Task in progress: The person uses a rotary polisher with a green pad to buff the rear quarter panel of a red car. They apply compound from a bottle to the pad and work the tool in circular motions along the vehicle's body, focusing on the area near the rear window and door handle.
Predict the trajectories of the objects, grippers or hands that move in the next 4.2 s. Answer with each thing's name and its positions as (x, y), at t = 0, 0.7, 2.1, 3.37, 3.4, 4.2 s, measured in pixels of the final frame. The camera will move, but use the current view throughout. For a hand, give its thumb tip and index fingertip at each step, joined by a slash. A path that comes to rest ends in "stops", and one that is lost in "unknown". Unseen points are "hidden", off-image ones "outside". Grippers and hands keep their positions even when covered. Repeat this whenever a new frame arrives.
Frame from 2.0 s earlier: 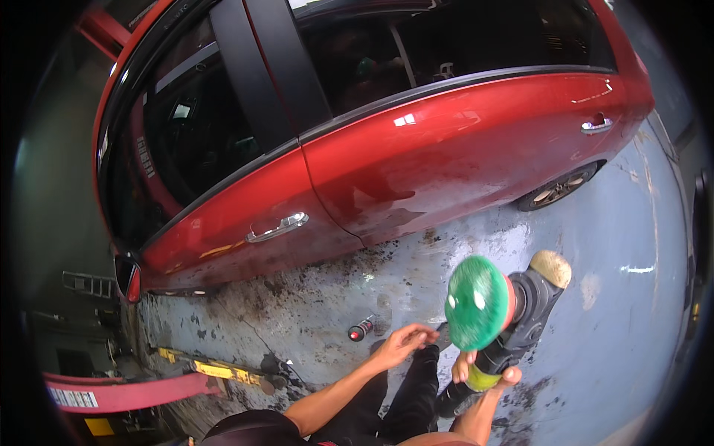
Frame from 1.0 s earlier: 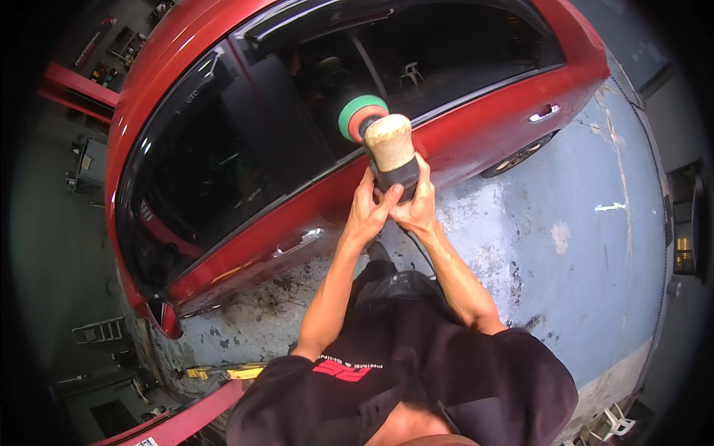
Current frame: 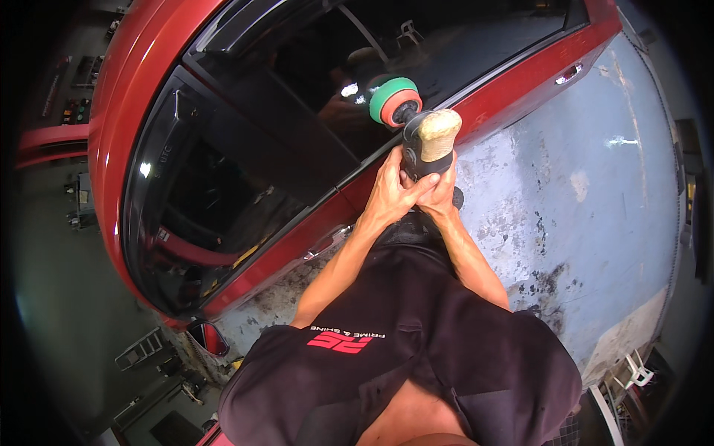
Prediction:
rotary polisher with green pad: (422, 136) (413, 130) (395, 122) (433, 140) (433, 141) (410, 165)
left hand: (439, 178)/(417, 141) (432, 168)/(413, 143) (417, 162)/(398, 136) (451, 172)/(426, 145) (451, 173)/(425, 146) (426, 194)/(403, 169)
right hand: (402, 172)/(443, 137) (399, 172)/(440, 133) (378, 170)/(419, 119) (412, 172)/(437, 144) (411, 173)/(436, 145) (392, 191)/(415, 166)

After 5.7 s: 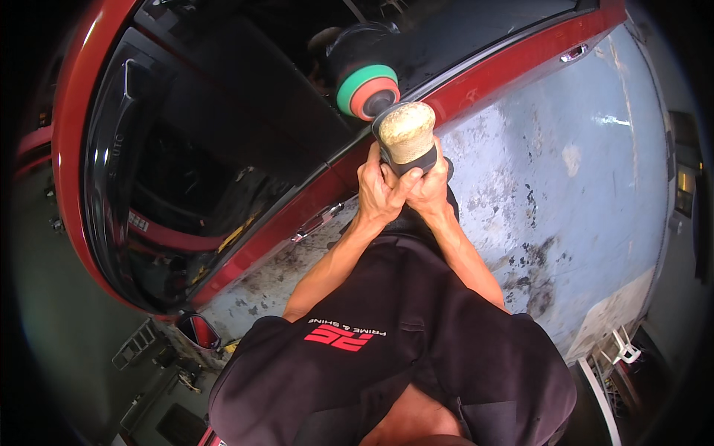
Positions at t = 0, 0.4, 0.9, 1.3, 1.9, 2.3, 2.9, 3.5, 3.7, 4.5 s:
rotary polisher with green pad: (397, 132) (396, 110) (385, 90) (386, 90) (390, 86) (397, 83) (398, 86) (396, 91) (391, 97) (370, 127)
left hand: (420, 169)/(395, 135) (424, 158)/(394, 117) (425, 140)/(390, 94) (433, 138)/(395, 94) (440, 132)/(399, 92) (441, 132)/(403, 109) (442, 126)/(392, 104) (434, 127)/(397, 100) (428, 130)/(393, 104) (411, 163)/(378, 133)
right hand: (382, 167)/(412, 130) (378, 154)/(413, 112) (376, 144)/(415, 88) (389, 142)/(422, 83) (392, 143)/(420, 80) (387, 141)/(416, 91) (382, 137)/(409, 103) (377, 139)/(408, 104) (375, 142)/(404, 106) (376, 165)/(396, 129)

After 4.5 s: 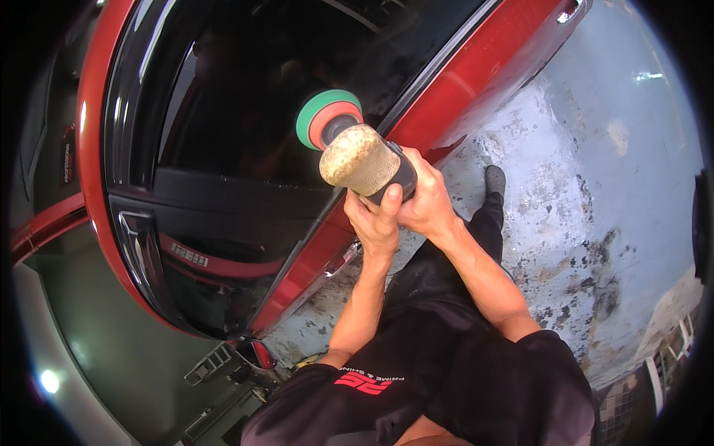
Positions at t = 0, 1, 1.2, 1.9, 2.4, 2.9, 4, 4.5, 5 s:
rotary polisher with green pad: (359, 156) (385, 113) (388, 111) (424, 91) (441, 115) (450, 111) (407, 144) (405, 147) (401, 150)
left hand: (398, 188)/(373, 159) (433, 147)/(403, 123) (432, 140)/(403, 118) (475, 120)/(431, 99) (479, 141)/(438, 121) (479, 148)/(435, 128) (436, 171)/(410, 149) (433, 176)/(406, 158) (428, 180)/(403, 155)
right hand: (374, 192)/(389, 152) (417, 157)/(425, 112) (419, 152)/(427, 107) (433, 136)/(447, 95) (434, 152)/(448, 123) (435, 156)/(448, 127) (402, 181)/(423, 152) (402, 182)/(420, 153) (398, 186)/(415, 156)

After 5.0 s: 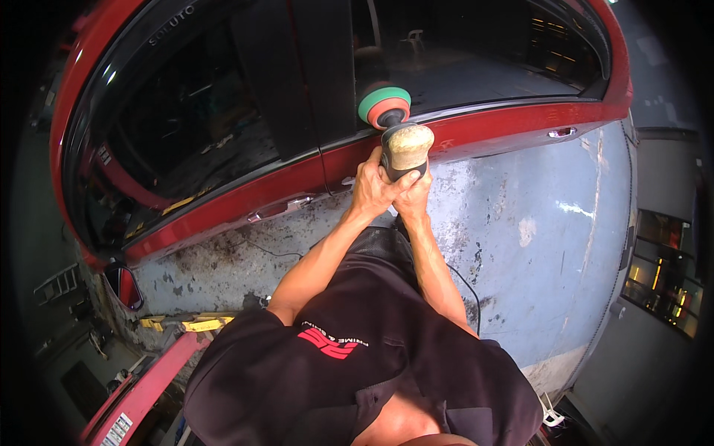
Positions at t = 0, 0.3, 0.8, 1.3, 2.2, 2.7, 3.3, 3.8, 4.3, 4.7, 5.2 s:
rotary polisher with green pad: (402, 142) (404, 135) (404, 120) (412, 99) (414, 81) (435, 81) (463, 84) (419, 81) (434, 84) (454, 84) (483, 86)
left hand: (418, 174)/(396, 147) (420, 168)/(399, 142) (423, 157)/(403, 133) (434, 138)/(412, 115) (445, 122)/(418, 105) (465, 120)/(434, 99) (509, 116)/(478, 28) (458, 70)/(459, 50) (475, 74)/(478, 57) (491, 71)/(496, 55) (520, 79)/(522, 67)
right hand: (380, 167)/(406, 152) (382, 163)/(409, 148) (383, 154)/(412, 134) (387, 140)/(419, 118) (393, 127)/(426, 102) (411, 121)/(441, 102) (432, 113)/(448, 97) (385, 143)/(425, 100) (420, 157)/(432, 114) (439, 151)/(449, 110) (464, 150)/(468, 118)

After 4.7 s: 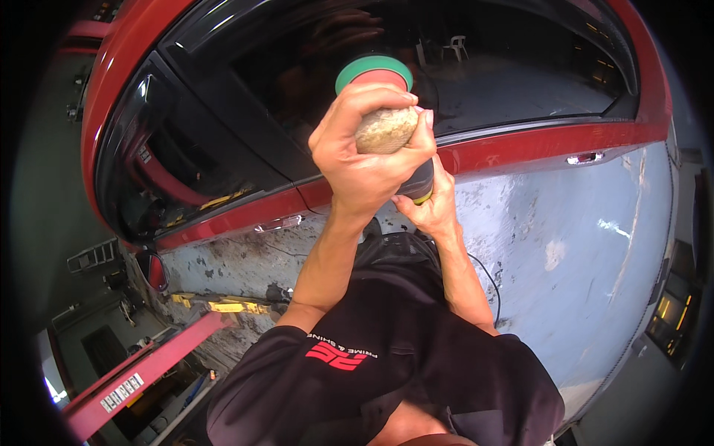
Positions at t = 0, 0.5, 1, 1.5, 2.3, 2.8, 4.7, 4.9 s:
rotary polisher with green pad: (388, 129) (437, 123) (478, 115) (430, 130) (380, 139) (365, 146) (362, 157) (369, 155)
left hand: (417, 115)/(403, 99) (468, 115)/(460, 102) (522, 126)/(515, 114) (462, 127)/(452, 113) (399, 140)/(377, 126) (382, 145)/(359, 136) (386, 149)/(373, 138) (394, 146)/(380, 135)
right hand: (387, 196)/(408, 148) (425, 191)/(441, 152) (462, 181)/(463, 154) (415, 193)/(428, 154) (374, 202)/(392, 163) (360, 206)/(380, 170) (369, 211)/(387, 173) (374, 211)/(391, 173)

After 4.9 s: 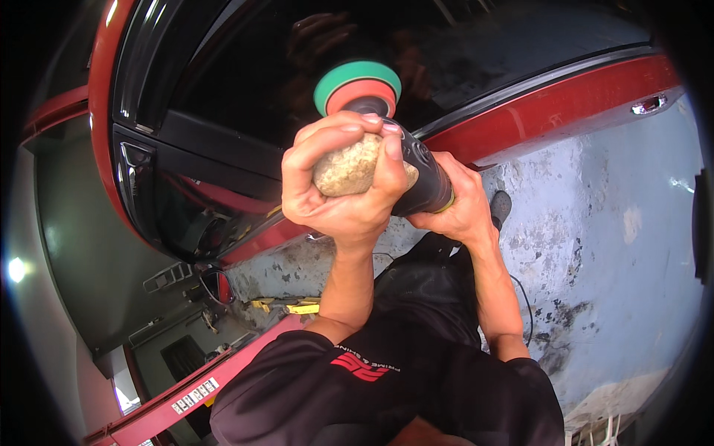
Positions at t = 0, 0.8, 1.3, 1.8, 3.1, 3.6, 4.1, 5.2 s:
rotary polisher with green pad: (371, 151) (424, 143) (472, 130) (491, 112) (439, 141) (419, 146) (397, 155) (374, 159)
left hand: (384, 136)/(348, 127) (455, 120)/(411, 102) (521, 115)/(508, 95) (548, 132)/(539, 124) (467, 171)/(448, 171) (439, 180)/(413, 179) (411, 191)/(384, 193) (389, 190)/(354, 192)
right hand: (406, 213)/(418, 163) (443, 208)/(457, 155) (474, 192)/(485, 146) (485, 183)/(497, 148) (487, 182)/(480, 152) (494, 179)/(474, 152) (487, 181)/(451, 158) (450, 176)/(416, 160)

